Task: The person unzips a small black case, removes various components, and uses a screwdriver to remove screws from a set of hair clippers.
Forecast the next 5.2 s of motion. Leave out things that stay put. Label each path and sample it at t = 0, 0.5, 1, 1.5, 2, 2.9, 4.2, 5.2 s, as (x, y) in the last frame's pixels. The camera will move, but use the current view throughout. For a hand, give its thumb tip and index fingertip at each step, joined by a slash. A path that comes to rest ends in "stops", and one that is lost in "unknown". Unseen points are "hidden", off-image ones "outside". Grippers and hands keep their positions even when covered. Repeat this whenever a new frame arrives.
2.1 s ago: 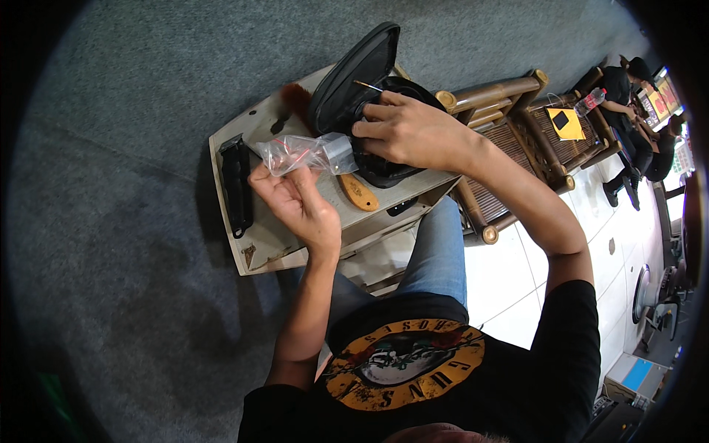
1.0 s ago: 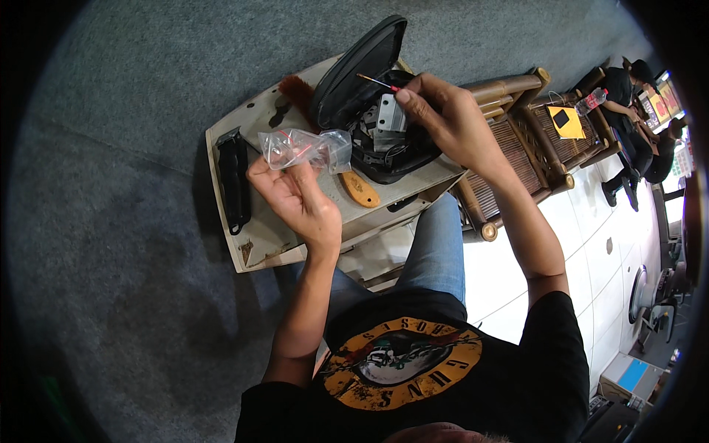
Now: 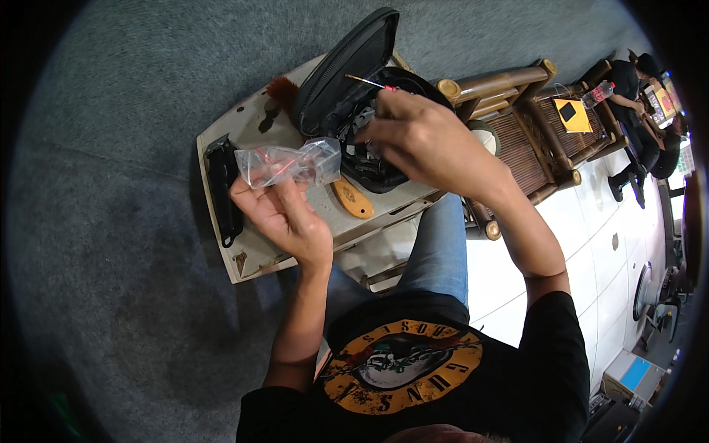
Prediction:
clear plastic zip bag: (289, 164) (291, 164) (290, 164) (291, 163) (291, 164) (293, 163) (321, 156) (387, 141)
left hand: (276, 171)/(263, 166) (276, 171)/(264, 166) (278, 174)/(262, 160) (278, 172)/(264, 165) (285, 170)/(272, 167) (283, 168)/(274, 166) (317, 164)/(295, 154) (257, 169)/(239, 149)
right hand: (384, 145)/(373, 133) (381, 159)/(382, 142) (368, 150)/(363, 131) (363, 139)/(360, 119) (372, 136)/(355, 116) (376, 161)/(369, 143) (414, 105)/(421, 101) (419, 110)/(427, 104)

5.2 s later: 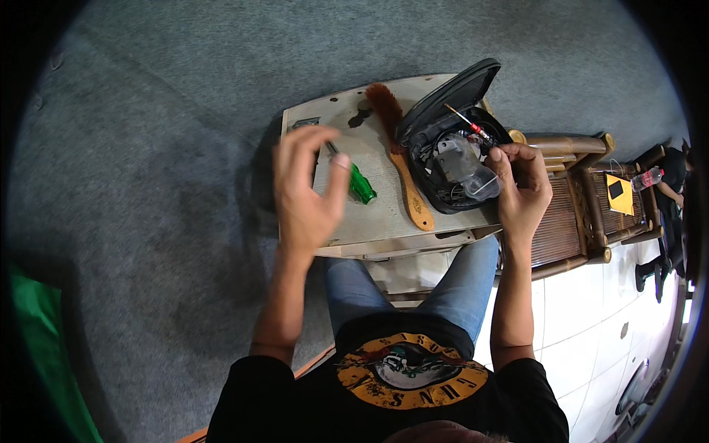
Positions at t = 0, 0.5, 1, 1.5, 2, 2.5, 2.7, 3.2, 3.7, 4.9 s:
black zip case: (454, 150) (454, 150) (454, 150) (454, 150) (454, 150) (454, 150) (454, 150) (454, 150) (461, 151) (440, 92)
black and maroon hair clipper: (306, 124) (304, 170) (298, 171) (298, 206) (307, 213) (311, 213) (313, 213) (313, 207) stops
small black plastic clipper part: (497, 151) (495, 149) (498, 149) (503, 147) (383, 182) stops
left hand: (345, 156)/(334, 133) (328, 135)/(293, 129) (326, 148)/(295, 131) (273, 159)/(311, 156) (279, 165)/(314, 163) (286, 169)/(325, 160) (289, 172)/(324, 158) (285, 167)/(319, 154) stops
right hand: (493, 151)/(501, 148) (490, 151)/(497, 147) (492, 150)/(498, 147) (500, 149)/(506, 144) (398, 191)/(403, 185) (399, 191)/(399, 183) (397, 193)/(398, 184) (356, 209)/(362, 183) (453, 216)/(465, 195) (466, 81)/(466, 71)

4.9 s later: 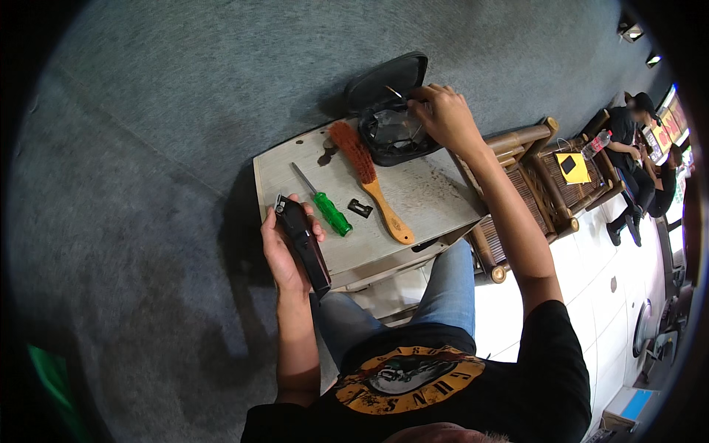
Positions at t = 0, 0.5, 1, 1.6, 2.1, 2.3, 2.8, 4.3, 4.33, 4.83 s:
black and maroon hair clipper: (302, 243) (305, 245) (305, 245) (289, 251) (305, 250) (306, 255) (316, 252) (328, 257) stops
green-handled screwdriver: (322, 202) (322, 202) (322, 202) (305, 191) (379, 203) (385, 207) (389, 215) (403, 217) (402, 215) (402, 208)
wooden brush with brown bristles: (371, 183) (371, 183) (367, 168) stops
left hand: (267, 210)/(297, 196) (266, 212)/(296, 195) (263, 212)/(292, 197) (252, 212)/(282, 205) (263, 212)/(302, 196) (269, 213)/(303, 198) (290, 212)/(319, 199) (312, 216)/(334, 195) stops
right hand: (415, 105)/(413, 96) (407, 173)/(408, 157) (400, 211)/(394, 191) (317, 217)/(320, 205) (388, 213)/(385, 193) (401, 218)/(394, 199) (404, 227)/(397, 209) (413, 226)/(424, 211) (412, 224)/(423, 209) (413, 217)/(419, 195)

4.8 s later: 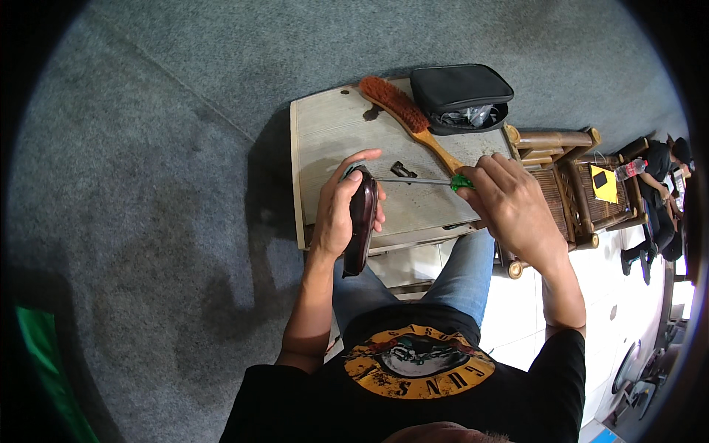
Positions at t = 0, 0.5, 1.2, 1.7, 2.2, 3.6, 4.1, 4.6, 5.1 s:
black and maroon hair clipper: (361, 219) (360, 219) (359, 218) (357, 217) (359, 213) (365, 219) (366, 220) (366, 220) (351, 201)
green-handled screwdriver: (453, 183) (452, 182) (450, 184) (447, 182) (439, 181) (395, 173) (397, 173) (398, 171) (412, 139)
tiny dark screw: hidden hidden hidden hidden hidden hidden hidden (381, 185) (396, 152)
right hand: (460, 194)/(472, 172) (469, 192)/(474, 176) (467, 199)/(468, 180) (469, 194)/(468, 178) (449, 195)/(453, 176) (385, 183)/(387, 177) (389, 185)/(389, 176) (391, 182)/(394, 174) (411, 153)/(420, 141)

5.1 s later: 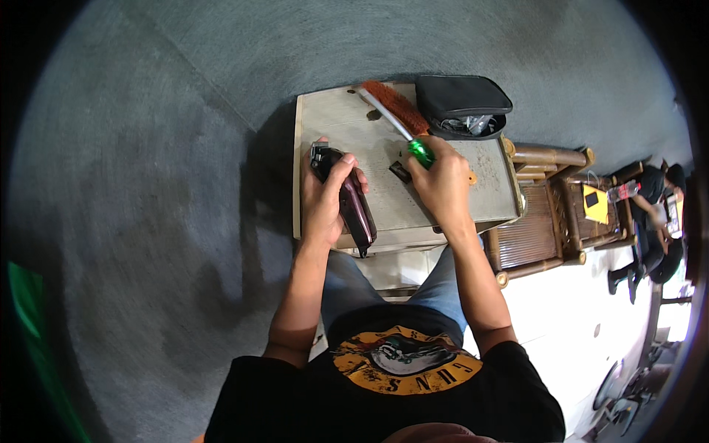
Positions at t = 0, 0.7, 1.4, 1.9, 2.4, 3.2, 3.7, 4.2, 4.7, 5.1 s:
black and maroon hair clipper: (347, 196) (345, 179) (324, 150) (327, 152) (332, 150) (340, 148) (337, 148) (334, 149) stops
green-handled screwdriver: (411, 142) (394, 208) (416, 232) (413, 235) (416, 232) (417, 230) (417, 219) (414, 214) (415, 210) (415, 207)
left hand: (349, 155)/(329, 137) (308, 135)/(346, 123) (305, 135)/(342, 143) (311, 139)/(344, 147) (318, 139)/(348, 147) (333, 141)/(354, 157) (330, 138)/(349, 160) (329, 141)/(345, 159) stops
right hand: (409, 155)/(418, 145) (360, 228)/(366, 211) (419, 246)/(410, 222) (419, 248)/(408, 225) (422, 245)/(411, 224) (424, 242)/(412, 225) (425, 232)/(408, 209) (428, 225)/(411, 195) (437, 219)/(406, 183) (435, 216)/(403, 181)

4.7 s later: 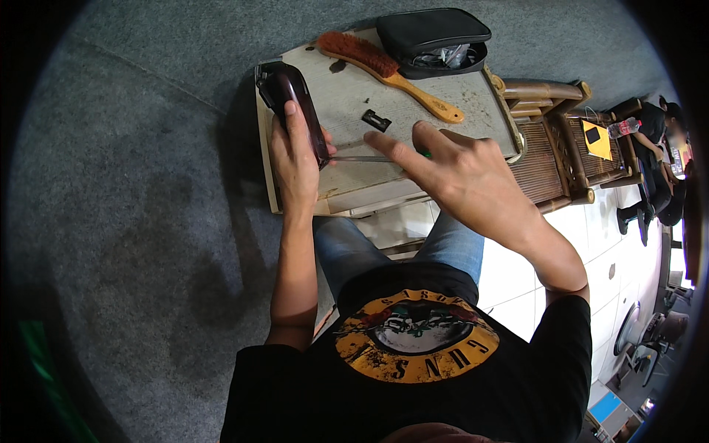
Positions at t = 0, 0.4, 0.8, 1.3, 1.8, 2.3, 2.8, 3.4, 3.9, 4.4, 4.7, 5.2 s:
green-handled screwdriver: (399, 159) (398, 156) (401, 156) (401, 155) (401, 154) (404, 149) (405, 145) (412, 126) (364, 157) (356, 158) (358, 162) (358, 163)
right hand: (426, 166)/(381, 130) (423, 163)/(378, 128) (430, 162)/(386, 124) (422, 166)/(388, 133) (426, 158)/(385, 128) (425, 150)/(373, 117) (432, 146)/(380, 119) (416, 140)/(416, 119) (354, 165)/(346, 142) (349, 167)/(348, 145) stops

